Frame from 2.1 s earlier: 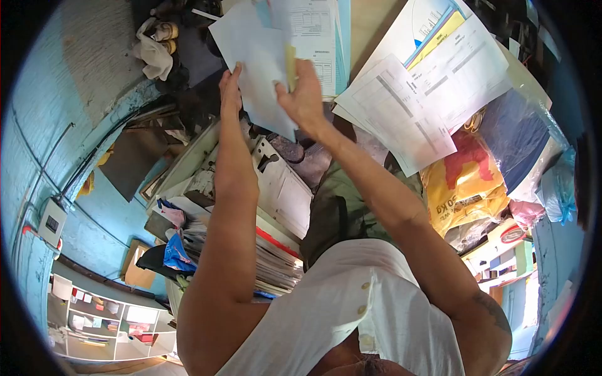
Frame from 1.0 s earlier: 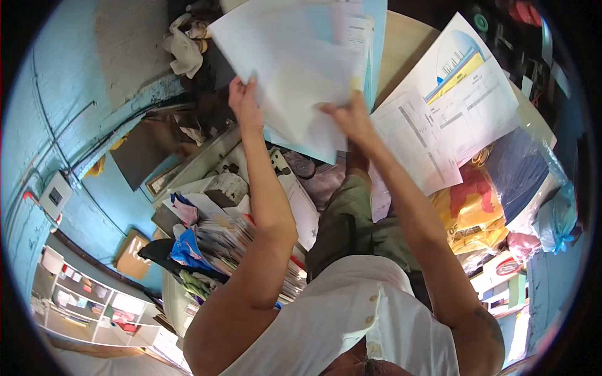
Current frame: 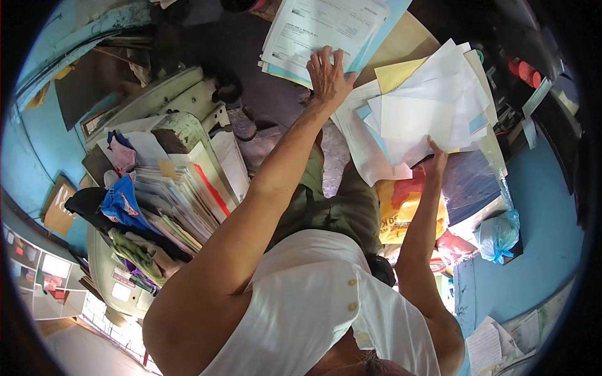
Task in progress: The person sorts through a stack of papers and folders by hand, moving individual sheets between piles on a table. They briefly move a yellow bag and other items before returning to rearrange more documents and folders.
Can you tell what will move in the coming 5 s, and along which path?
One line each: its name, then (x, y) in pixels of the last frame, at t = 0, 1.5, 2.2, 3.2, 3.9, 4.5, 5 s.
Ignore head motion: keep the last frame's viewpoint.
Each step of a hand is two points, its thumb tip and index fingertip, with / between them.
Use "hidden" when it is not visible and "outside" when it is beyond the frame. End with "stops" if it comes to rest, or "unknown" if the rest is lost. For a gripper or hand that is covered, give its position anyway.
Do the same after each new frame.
bundle of white, blue and yellow papers: (428, 105) (425, 108) (426, 102) (405, 117) stops
white printed form with boxes: (322, 34) (314, 20) (344, 35) (329, 40) (327, 44) (338, 66) (334, 79)
blue and yellow sheets: (378, 38) (378, 38) (378, 38) (378, 38) outside (337, 23) (348, 56)
left hand: (352, 76)/(342, 54) (330, 55)/(329, 38) (352, 75)/(354, 46) (298, 5)/outside (300, 16)/(289, 4) (312, 36)/(313, 27) (307, 48)/(291, 36)
right hand: (430, 138)/(432, 133) (429, 138)/(432, 132) (431, 140)/(434, 132) (368, 38)/(386, 19) (353, 20)/(356, 0) (351, 23)/outside (352, 39)/(351, 34)

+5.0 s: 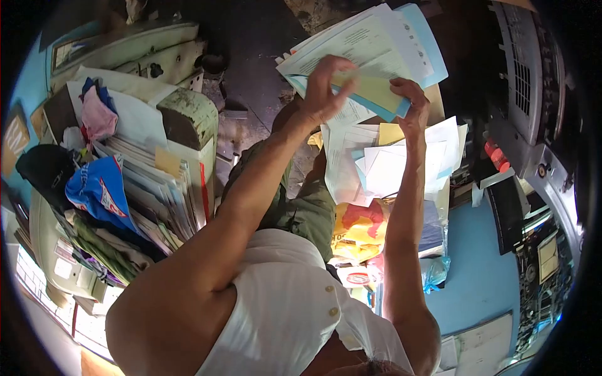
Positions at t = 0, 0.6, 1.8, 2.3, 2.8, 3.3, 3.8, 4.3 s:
white printed form with boxes: (352, 113) (336, 129) (349, 116) (354, 109) (350, 104) (346, 113) (348, 109) (351, 104)
blue and yellow sheets: (372, 96) (363, 114) (376, 101) (373, 85) (374, 84) (382, 107) (381, 103) (383, 94)
left hand: (357, 85)/(350, 67) (322, 68)/(312, 49) (320, 79)/(337, 65) (325, 65)/(341, 46) (327, 53)/(330, 48) (334, 77)/(337, 72) (337, 73)/(331, 65) (356, 64)/(360, 57)
right hand: (392, 94)/(394, 89) (395, 118)/(399, 116) (396, 96)/(400, 92) (390, 81)/(397, 77) (395, 85)/(399, 82) (395, 106)/(403, 105) (397, 103)/(400, 98) (402, 109)/(399, 103)

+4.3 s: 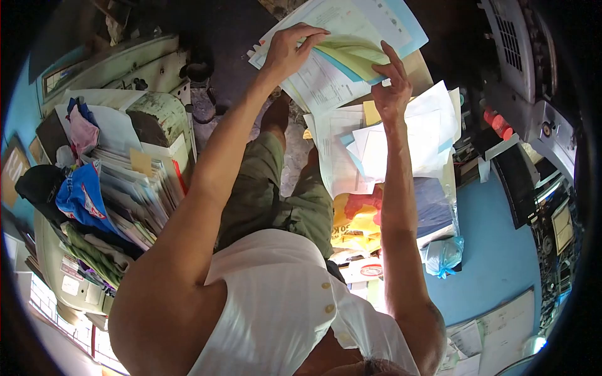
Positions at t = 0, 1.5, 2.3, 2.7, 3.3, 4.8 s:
blue and yellow sheets: (350, 60) (364, 48) (368, 51) (367, 52) (369, 55) (366, 67)
left hand: (321, 39)/(325, 32) (334, 37)/(327, 31) (349, 41)/(354, 35) (350, 41)/(354, 36) (356, 41)/(358, 30) (356, 44)/(364, 36)
right hand: (381, 79)/(376, 72) (380, 70)/(378, 64) (378, 72)/(377, 64) (378, 73)/(376, 66) (377, 73)/(374, 65) (361, 45)/(362, 46)

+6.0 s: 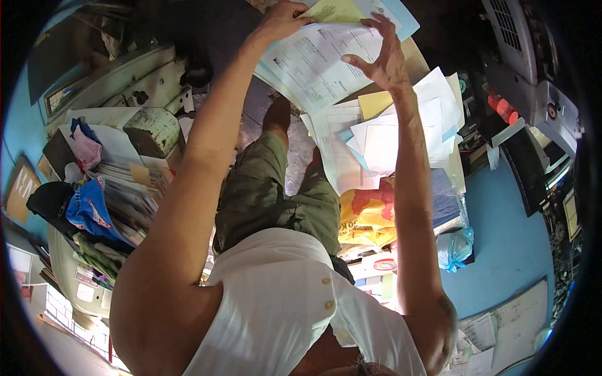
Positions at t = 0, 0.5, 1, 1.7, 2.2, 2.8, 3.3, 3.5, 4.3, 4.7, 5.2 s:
white printed form with boxes: (322, 64) (326, 60) (320, 60) (308, 80) (317, 61) (317, 61) (317, 61) (317, 61) hidden hidden hidden
blue and yellow sheets: (271, 77) (281, 26) (284, 26) (302, 48) (287, 31) (287, 31) (287, 31) (287, 31) (287, 31) (306, 26) (305, 40)
yellow printed form: (334, 11) outside outside outside outside (328, 330) (324, 224) (326, 206) (325, 74) (322, 75) (317, 82)
left hand: (308, 22)/(309, 16) outside outside outside (152, 16)/(170, 20) (242, 347)/(236, 329) (279, 227)/(273, 213) (282, 200)/(278, 188) (291, 64)/(282, 49) (282, 60)/(268, 31) (282, 58)/(272, 34)
right hand: (347, 50)/(365, 23) (366, 36)/(376, 21) (357, 44)/(363, 32) (361, 78)/(355, 60) (374, 63)/(397, 40) (408, 290)/(409, 278) (359, 247)/(364, 233) (365, 227)/(368, 216) (348, 44)/(362, 12) (338, 29)/(357, 3) (342, 54)/(341, 43)

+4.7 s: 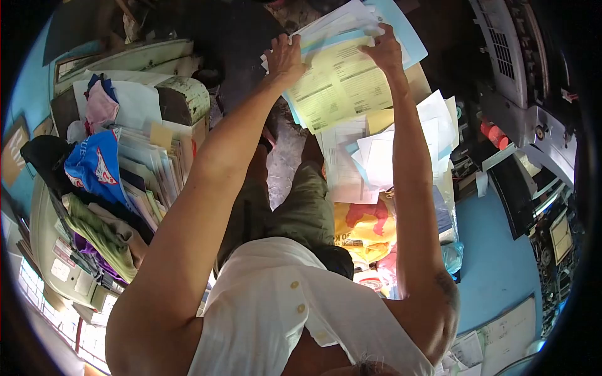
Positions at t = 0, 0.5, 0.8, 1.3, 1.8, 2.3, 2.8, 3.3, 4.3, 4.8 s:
blue and yellow sheets: (329, 41) (327, 54) (336, 64) (351, 75) (354, 73) (354, 70) (352, 68) (349, 66) (231, 131) hidden
thin white printed form: hidden hidden hidden (342, 22) (342, 22) (342, 22) (344, 22) (340, 31) (298, 309) (201, 339)
left hand: (306, 67)/(298, 38) (306, 65)/(302, 42) (317, 69)/(318, 59) (322, 76)/(326, 66) (322, 74)/(325, 66) (321, 74)/(327, 64) (322, 73)/(327, 63) (322, 67)/(324, 57) (334, 207)/(294, 133) (214, 313)/(209, 308)
right hand: (359, 47)/(378, 27) (361, 69)/(361, 60) (367, 62)/(364, 52) (365, 34)/(361, 14) (368, 34)/(370, 15) (369, 33)/(369, 18) (370, 32)/(369, 23) (360, 38)/(360, 35) (357, 268)/(365, 259) (193, 332)/(194, 328)

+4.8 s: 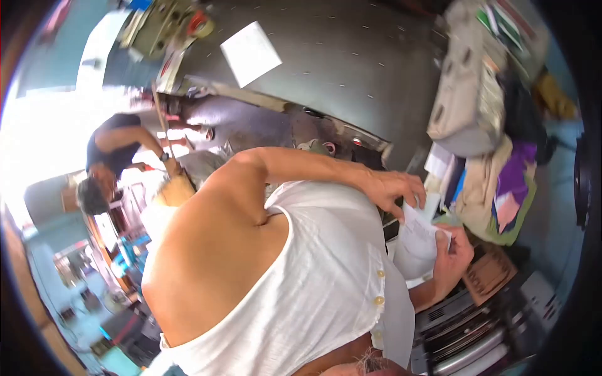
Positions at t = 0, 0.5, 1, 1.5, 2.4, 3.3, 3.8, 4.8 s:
thin white printed form: (420, 240) (287, 97) (227, 156) (194, 224) (244, 255) (234, 241) (224, 246) (160, 172)
yellow and black tape measure: hidden (157, 234) (157, 234) (160, 233) (164, 232) hidden hidden (118, 220)
white sheet with handwritten table: hidden (173, 225) (173, 225) (173, 225) (173, 225) (173, 225) (162, 228) (170, 162)
left hand: (397, 223)/(402, 213) (240, 112)/(242, 106) (199, 172)/(203, 174) (193, 241)/(194, 240) (251, 261)/(255, 264) (244, 260)/(247, 262) (238, 267)/(240, 270) (155, 172)/(151, 166)
right hand: (440, 231)/(439, 231) (370, 65)/(369, 67) (257, 118)/(258, 115) (184, 194)/(185, 190) (168, 229)/(158, 224) (166, 213)/(167, 207) (149, 233)/(150, 233) (181, 158)/(179, 145)

